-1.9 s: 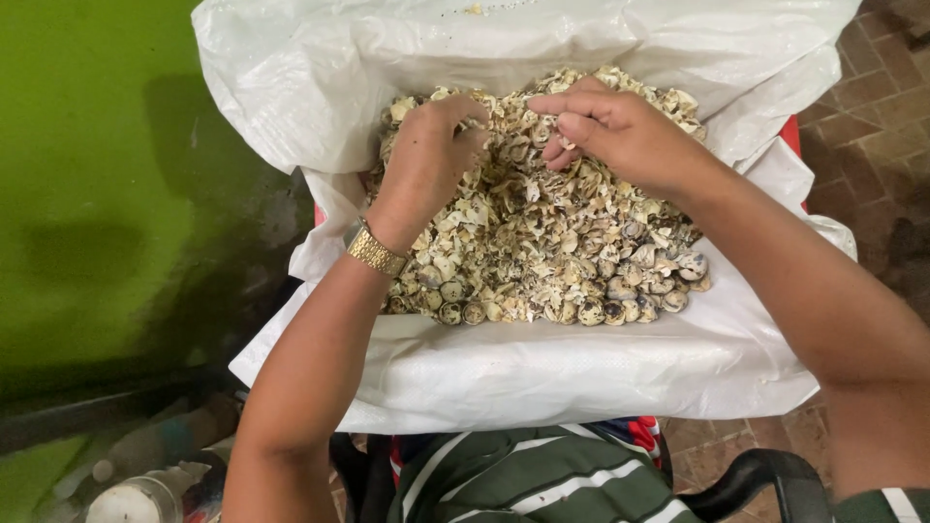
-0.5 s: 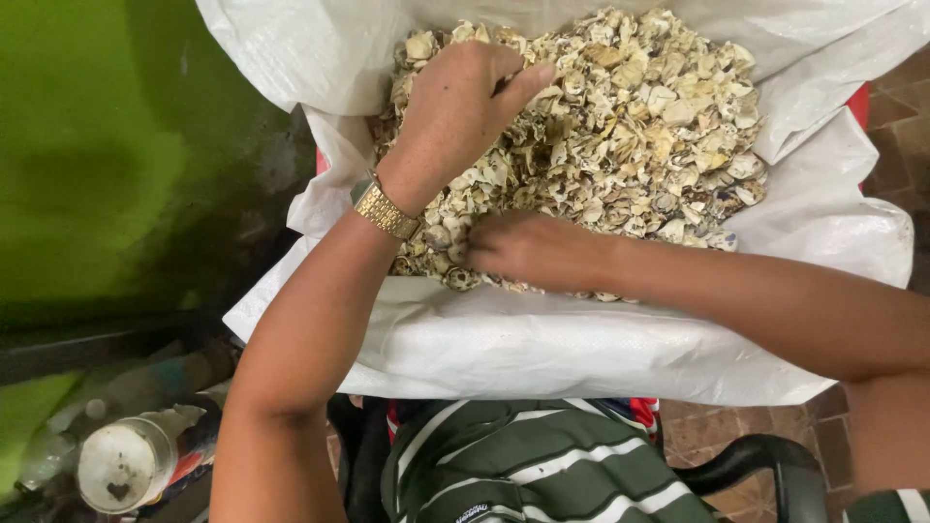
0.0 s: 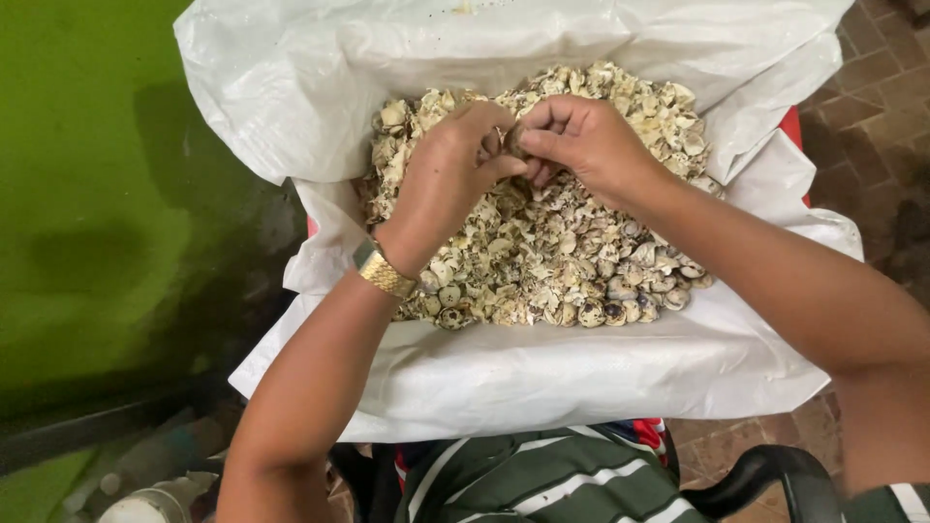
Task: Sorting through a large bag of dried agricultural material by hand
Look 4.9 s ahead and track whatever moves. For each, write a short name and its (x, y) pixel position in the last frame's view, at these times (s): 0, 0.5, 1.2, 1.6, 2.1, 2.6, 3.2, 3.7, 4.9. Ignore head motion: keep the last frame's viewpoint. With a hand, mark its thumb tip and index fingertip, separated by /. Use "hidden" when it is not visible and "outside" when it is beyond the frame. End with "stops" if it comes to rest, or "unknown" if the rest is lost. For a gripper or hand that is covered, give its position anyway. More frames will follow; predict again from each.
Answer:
speckled shell piece: (513, 141) (508, 142) (523, 155) (532, 141) (528, 142) (526, 120) hidden hidden hidden
left hand: (524, 158)/(519, 138) (504, 144)/(497, 148) (522, 137)/(536, 150) (520, 136)/(524, 173) (524, 124)/(535, 182) (518, 131)/(525, 143) (491, 106)/(468, 149) (464, 89)/(468, 129) (495, 118)/(488, 146)
right hand: (525, 137)/(521, 146) (520, 146)/(512, 149) (522, 136)/(519, 140) (538, 123)/(524, 138) (529, 133)/(545, 156) (520, 131)/(498, 149) (525, 242)/(548, 236) (532, 183)/(574, 210) (538, 186)/(573, 195)

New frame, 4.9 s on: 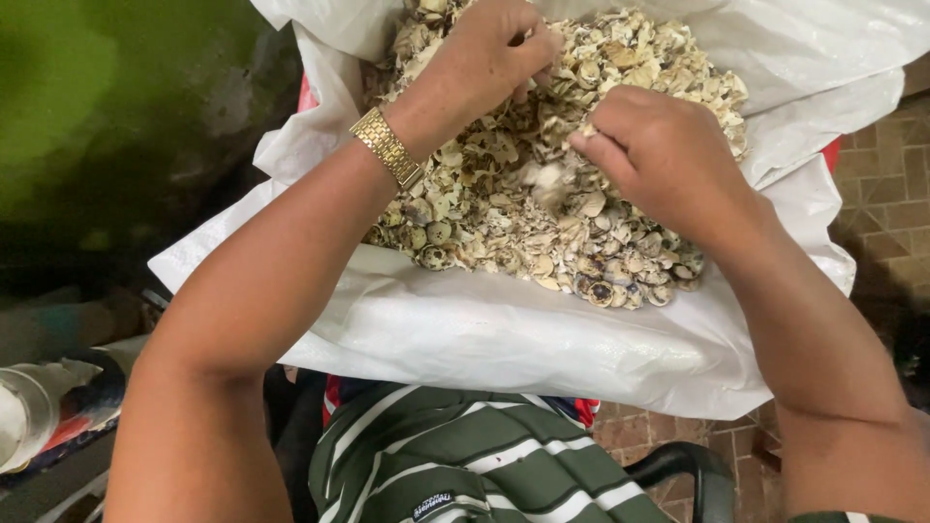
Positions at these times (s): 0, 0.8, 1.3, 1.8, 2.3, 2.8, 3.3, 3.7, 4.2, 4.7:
speckled shell piece: hidden hidden (577, 79) (579, 86) (576, 77) (580, 58) (585, 92) hidden hidden hidden
left hand: (559, 41)/(541, 72) (556, 59)/(551, 64) (590, 100)/(570, 98) (587, 104)/(588, 101) (578, 68)/(580, 72) (562, 38)/(573, 75) (587, 69)/(589, 90) outside/(536, 41) outside (579, 44)/(574, 46)
right hand: (577, 138)/(612, 160) (521, 210)/(516, 198) (594, 83)/(591, 83) (601, 85)/(617, 86) (592, 89)/(584, 46) (580, 94)/(583, 40) (590, 87)/(586, 76) (519, 211)/(510, 210) (520, 238)/(515, 234) (599, 94)/(590, 72)

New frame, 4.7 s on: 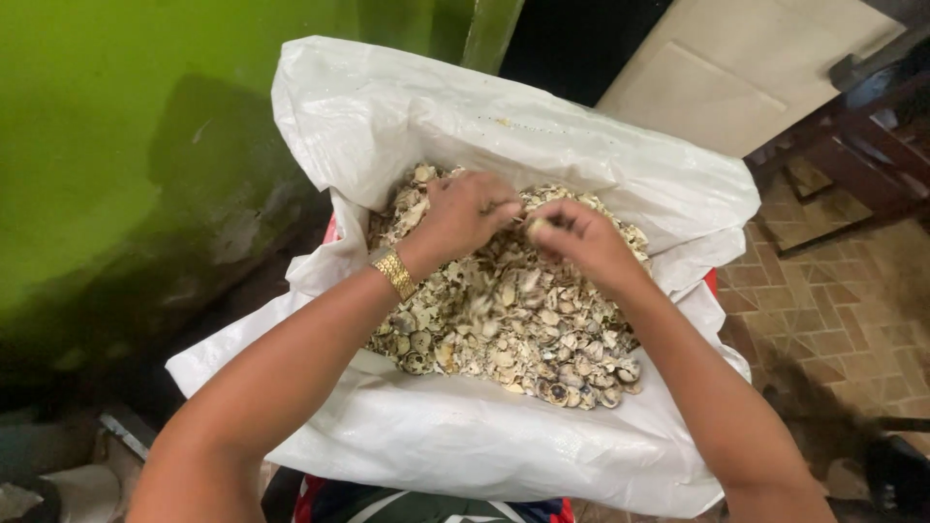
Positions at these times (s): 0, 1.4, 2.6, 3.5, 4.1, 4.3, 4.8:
speckled shell piece: (536, 230) (533, 222) (540, 220) (548, 218) (540, 214) (538, 211) hidden
left hand: (522, 206)/(520, 206) (535, 229)/(536, 216) (530, 211)/(532, 240) (536, 216)/(538, 225) (539, 206)/(543, 231) (529, 209)/(531, 229) (517, 205)/(516, 214)
right hand: (538, 236)/(531, 223) (551, 216)/(537, 227) (537, 224)/(539, 218) (531, 228)/(542, 196) (536, 212)/(545, 228) (547, 218)/(570, 234) (539, 232)/(538, 215)

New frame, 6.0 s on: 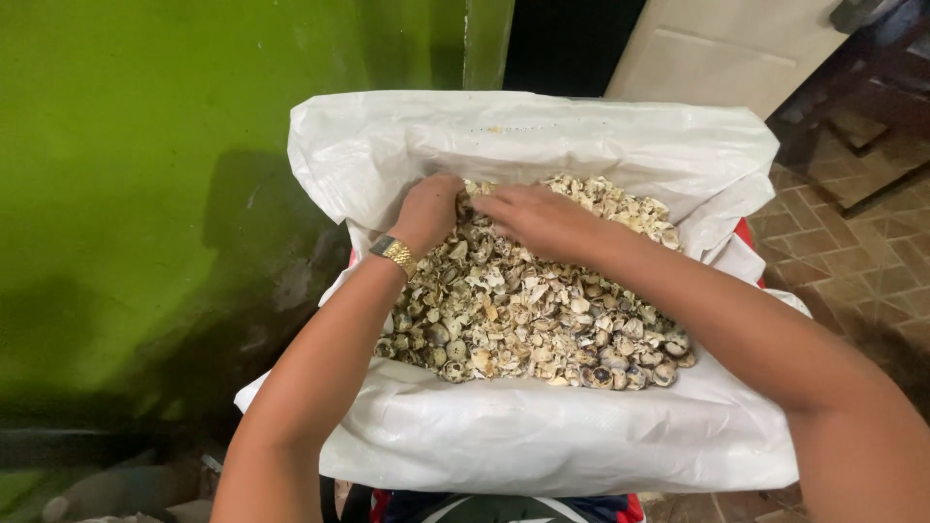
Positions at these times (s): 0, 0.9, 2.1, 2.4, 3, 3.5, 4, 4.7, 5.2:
left hand: (452, 208)/(459, 205) (478, 214)/(476, 198) (482, 197)/(477, 202) (476, 196)/(474, 206) (466, 192)/(474, 195) (471, 194)/(469, 201) (503, 206)/(501, 195) (508, 204)/(504, 218) (488, 191)/(505, 189)
right hand: (496, 228)/(471, 208) (551, 222)/(562, 224) (531, 256)/(523, 231) (485, 337)/(462, 327) (480, 370)/(433, 363) (496, 280)/(491, 284) (573, 179)/(561, 175) (562, 189)/(544, 195) (557, 210)/(544, 218)

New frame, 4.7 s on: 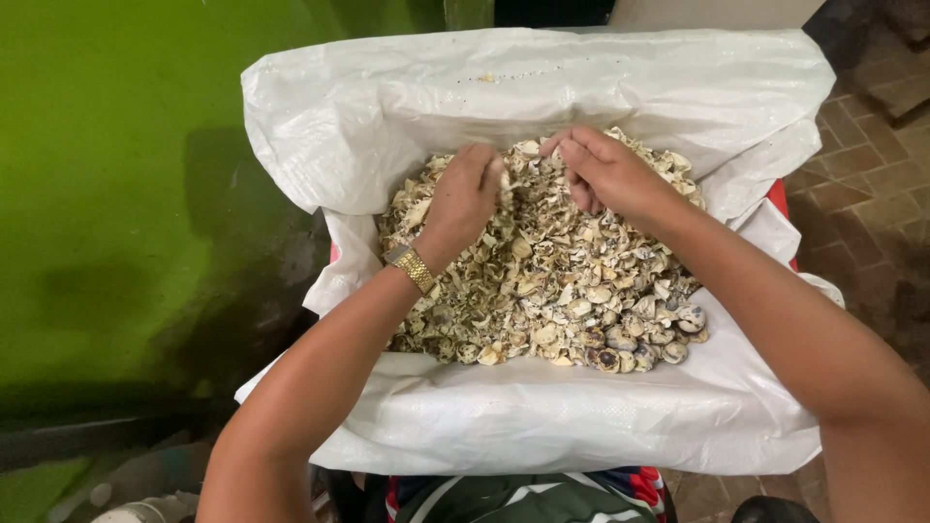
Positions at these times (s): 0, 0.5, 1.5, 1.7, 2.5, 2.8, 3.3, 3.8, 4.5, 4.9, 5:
speckled shell piece: hidden (549, 173) (529, 184) (537, 187) (533, 181) (524, 187) hidden hidden hidden hidden hidden
left hand: (502, 162)/(499, 176) (477, 151)/(497, 148) (531, 199)/(531, 175) (540, 193)/(539, 172) (532, 188)/(539, 166) (523, 172)/(527, 173) (495, 159)/(504, 151) (500, 168)/(487, 171) (465, 151)/(472, 142) (457, 132)/(456, 173) (466, 139)/(461, 176)
right hand: (564, 148)/(543, 153) (558, 172)/(543, 180) (547, 184)/(532, 180) (545, 181)/(543, 177) (543, 172)/(542, 188) (536, 188)/(533, 191) (530, 200)/(516, 209) (517, 221)/(507, 224) (520, 237)/(505, 227) (533, 204)/(529, 205) (527, 206)/(534, 202)

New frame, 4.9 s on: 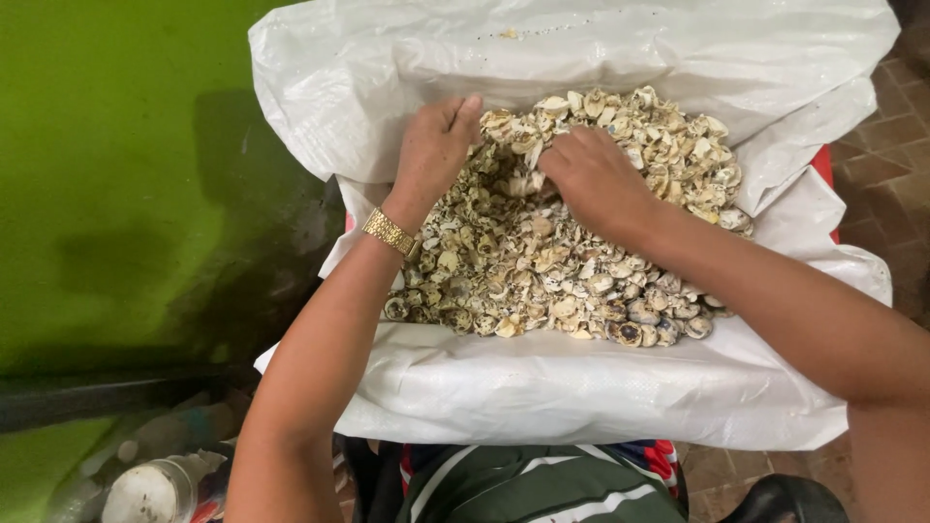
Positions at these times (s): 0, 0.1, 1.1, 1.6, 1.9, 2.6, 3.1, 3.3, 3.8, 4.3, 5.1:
speckled shell piece: hidden hidden hidden hidden (530, 162) (541, 148) (534, 147) (543, 148) (536, 148) (542, 141) (542, 153)
left hand: (474, 99)/(473, 143) (484, 106)/(479, 146) (499, 107)/(481, 145) (515, 125)/(484, 155) (509, 107)/(519, 91) (559, 168)/(543, 146) (536, 138)/(515, 173) (553, 153)/(543, 171) (522, 140)/(536, 171) (540, 139)/(532, 168) (534, 138)/(529, 172)
right hand: (553, 177)/(549, 178) (546, 179)/(555, 175) (484, 221)/(525, 247) (504, 295)/(467, 293) (533, 175)/(528, 152) (549, 147)/(557, 160) (537, 163)/(544, 156) (553, 148)/(550, 158) (540, 154)/(541, 150) (558, 136)/(547, 159) (538, 162)/(555, 180)

